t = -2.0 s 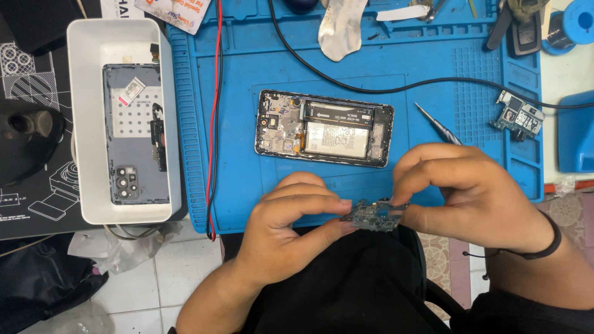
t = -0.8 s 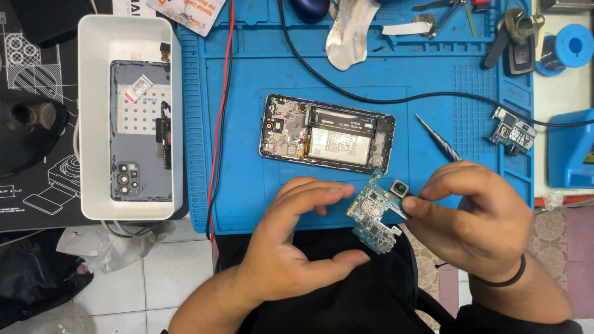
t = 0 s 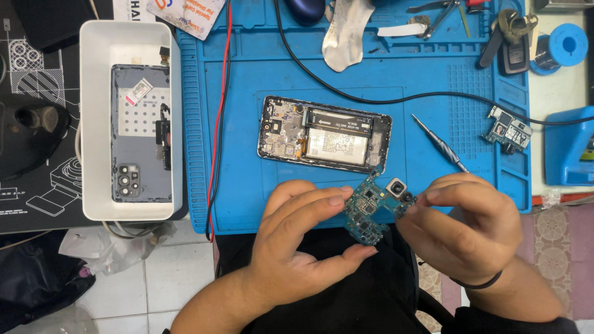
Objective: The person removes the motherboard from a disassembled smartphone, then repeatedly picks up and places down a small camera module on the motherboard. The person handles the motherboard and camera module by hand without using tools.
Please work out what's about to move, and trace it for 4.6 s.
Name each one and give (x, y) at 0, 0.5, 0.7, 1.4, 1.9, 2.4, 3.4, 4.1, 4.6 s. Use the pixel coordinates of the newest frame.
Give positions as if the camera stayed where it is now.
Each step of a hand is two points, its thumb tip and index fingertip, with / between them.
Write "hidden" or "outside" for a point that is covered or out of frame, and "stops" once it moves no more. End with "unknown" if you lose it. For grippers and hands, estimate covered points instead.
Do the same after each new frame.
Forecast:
blue-green phone motherboard: (373, 209) (364, 197) (342, 188) (282, 150) (260, 151) (260, 158) (305, 174) (334, 204) (337, 216)
small black camera module with flex connector: (165, 55) (165, 55) (165, 55) (165, 55) (136, 51) (97, 45) (349, 135) (362, 171) (367, 196)
left hand: (371, 252)/(340, 197) (362, 241)/(329, 198) (344, 231)/(304, 196) (286, 191)/(263, 175) (265, 190)/(241, 180) (264, 197)/(231, 185) (301, 216)/(264, 199) (315, 245)/(293, 215) (318, 255)/(299, 226)
right hand: (400, 207)/(417, 210) (391, 195)/(426, 189) (387, 185)/(416, 182) (150, 21)/(141, 6) (137, 34)/(146, 35) (103, 47)/(80, 26) (359, 129)/(347, 122) (375, 174)/(363, 171) (371, 192)/(350, 183)

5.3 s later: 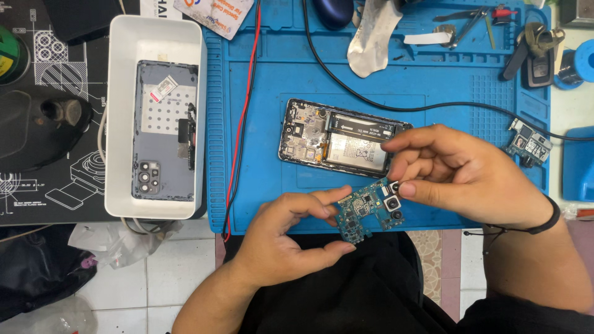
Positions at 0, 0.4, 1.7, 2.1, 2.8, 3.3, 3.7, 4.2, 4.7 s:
blue-green phone motherboard: (367, 210) (363, 202) (352, 196) (355, 208) (359, 204) (349, 197) (347, 198) (346, 198) (346, 202)
small black camera module with flex connector: (394, 187) (392, 185) (378, 193) (381, 197) (384, 204) (376, 193) (375, 193) (374, 193) (371, 199)
left hand: (347, 252)/(327, 211) (342, 236)/(334, 186) (355, 209)/(335, 175) (357, 222)/(328, 210) (358, 216)/(326, 195) (356, 204)/(340, 175) (352, 203)/(338, 175) (354, 203)/(338, 178) (358, 208)/(340, 190)
right hand: (406, 193)/(388, 150) (401, 193)/(383, 167) (387, 208)/(380, 181) (390, 223)/(391, 205) (393, 213)/(397, 194) (383, 203)/(385, 182) (383, 205)/(380, 181) (380, 206)/(379, 181) (371, 211)/(380, 189)

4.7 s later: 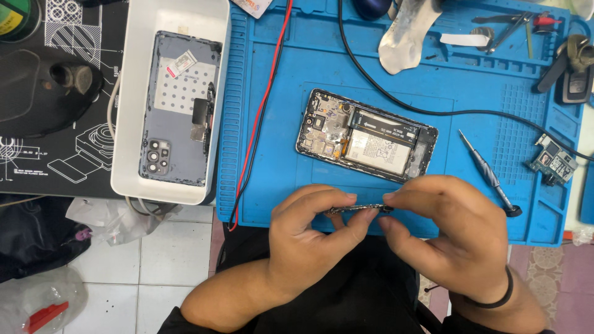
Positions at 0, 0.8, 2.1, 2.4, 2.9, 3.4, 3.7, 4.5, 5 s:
blue-green phone motherboard: (358, 209) (365, 214) (397, 241) (401, 243) (400, 245) (411, 224) (419, 232) (430, 242) (408, 223)
small black camera module with flex connector: (386, 209) hidden (415, 225) (418, 227) (414, 231) hidden hidden hidden hidden
left hand: (370, 216)/(353, 196) (369, 221)/(355, 205) (379, 256)/(384, 240) (379, 257)/(389, 242) (383, 259)/(398, 239) (398, 242)/(377, 173) (401, 246)/(408, 188) (409, 250)/(429, 199) (404, 237)/(386, 171)
right hand: (383, 220)/(397, 199) (380, 210)/(397, 203) (416, 244)/(436, 231) (420, 246)/(435, 234) (424, 251)/(436, 236) (420, 233)/(435, 212) (429, 234)/(448, 208) (443, 248)/(449, 227) (420, 242)/(440, 219)

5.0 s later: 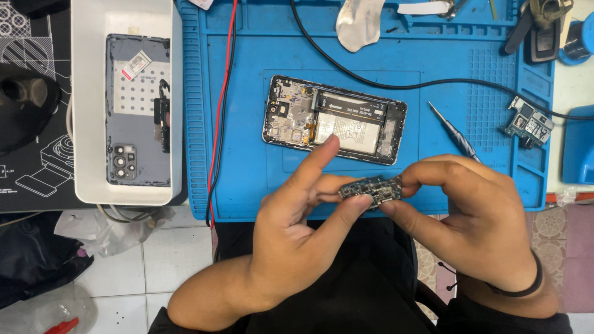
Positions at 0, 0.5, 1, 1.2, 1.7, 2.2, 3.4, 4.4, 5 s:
blue-green phone motherboard: (371, 191) (310, 184) (307, 188) (307, 186) (306, 185) (308, 185) (361, 220) (302, 166) (290, 171)
left hand: (365, 204)/(338, 139) (307, 193)/(290, 167) (308, 187)/(293, 164) (308, 186)/(294, 164) (306, 182)/(294, 162) (307, 185)/(294, 161) (351, 238)/(346, 232) (301, 173)/(296, 148) (285, 178)/(284, 154)
right hand: (389, 211)/(405, 184) (347, 205)/(346, 186) (320, 211)/(328, 192) (321, 209)/(327, 191) (318, 209)/(324, 188) (318, 208)/(328, 188) (373, 225)/(383, 202) (127, 23)/(107, 4) (107, 36)/(94, 16)

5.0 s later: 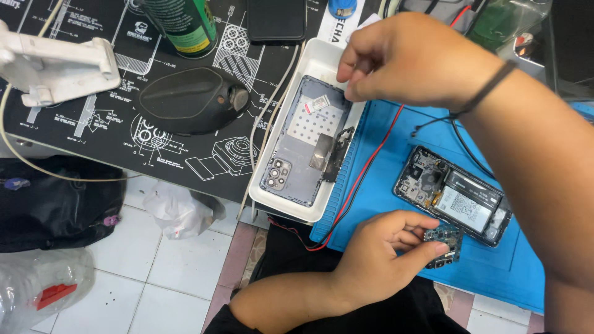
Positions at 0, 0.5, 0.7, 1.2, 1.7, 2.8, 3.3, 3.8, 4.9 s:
blue-green phone motherboard: (443, 245) (447, 252) (468, 255) (496, 259) (505, 252) (543, 273) (542, 275) (531, 266) (506, 265)
small black camera module with flex connector: hidden (462, 271) (486, 272) (519, 275) (531, 257) (571, 268) (570, 270) (553, 256) (530, 254)
tiny camera module: hidden (507, 206) (538, 238) (534, 300) (480, 286) outside (547, 309) (523, 289) (507, 276)
left hand: (440, 250)/(435, 227) (437, 255)/(429, 225) (451, 259)/(442, 227) (474, 257)/(464, 231) (486, 259)/(473, 220) (518, 302)/(508, 266) (520, 305)/(508, 268) (515, 297)/(500, 263) (500, 295)/(485, 270)
right hand: (349, 98)/(342, 80) (529, 216)/(523, 196) (561, 255)/(557, 236) (536, 311)/(550, 301) (489, 294)/(493, 281) outside (556, 314)/(573, 310) (535, 294)/(560, 268) (516, 283)/(537, 260)

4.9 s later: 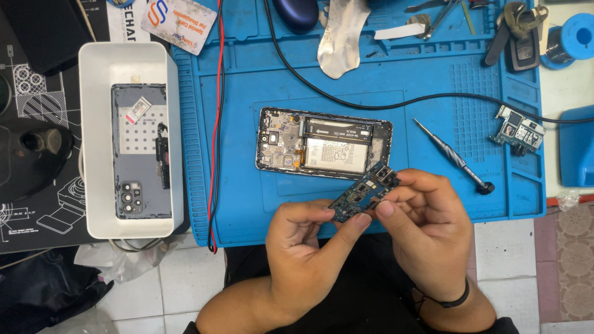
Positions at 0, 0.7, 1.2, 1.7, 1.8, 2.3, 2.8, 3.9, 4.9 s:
blue-green phone motherboard: (364, 193) (370, 197) (376, 202) (378, 202) (377, 200) (373, 198) (377, 203) (363, 194) (365, 193)
small black camera module with flex connector: (382, 173) (391, 176) (399, 182) (399, 182) (398, 180) (393, 181) (398, 191) (379, 175) (380, 176)
tiny camera module: (378, 201) (380, 206) (383, 210) (387, 215) (386, 213) (383, 210) (388, 213) (379, 205) (380, 204)
left hand: (359, 227)/(330, 209) (364, 229)/(340, 214) (367, 235)/(345, 217) (370, 237)/(345, 214) (370, 235)/(345, 213) (363, 229)/(339, 208) (368, 233)/(342, 213) (355, 228)/(328, 203) (360, 226)/(333, 205)
right hand: (387, 206)/(400, 173) (389, 206)/(397, 175) (392, 211)/(391, 202) (398, 214)/(396, 205) (397, 212)/(396, 205) (390, 213)/(391, 194) (399, 212)/(396, 204) (391, 213)/(386, 196) (385, 205)/(386, 194)

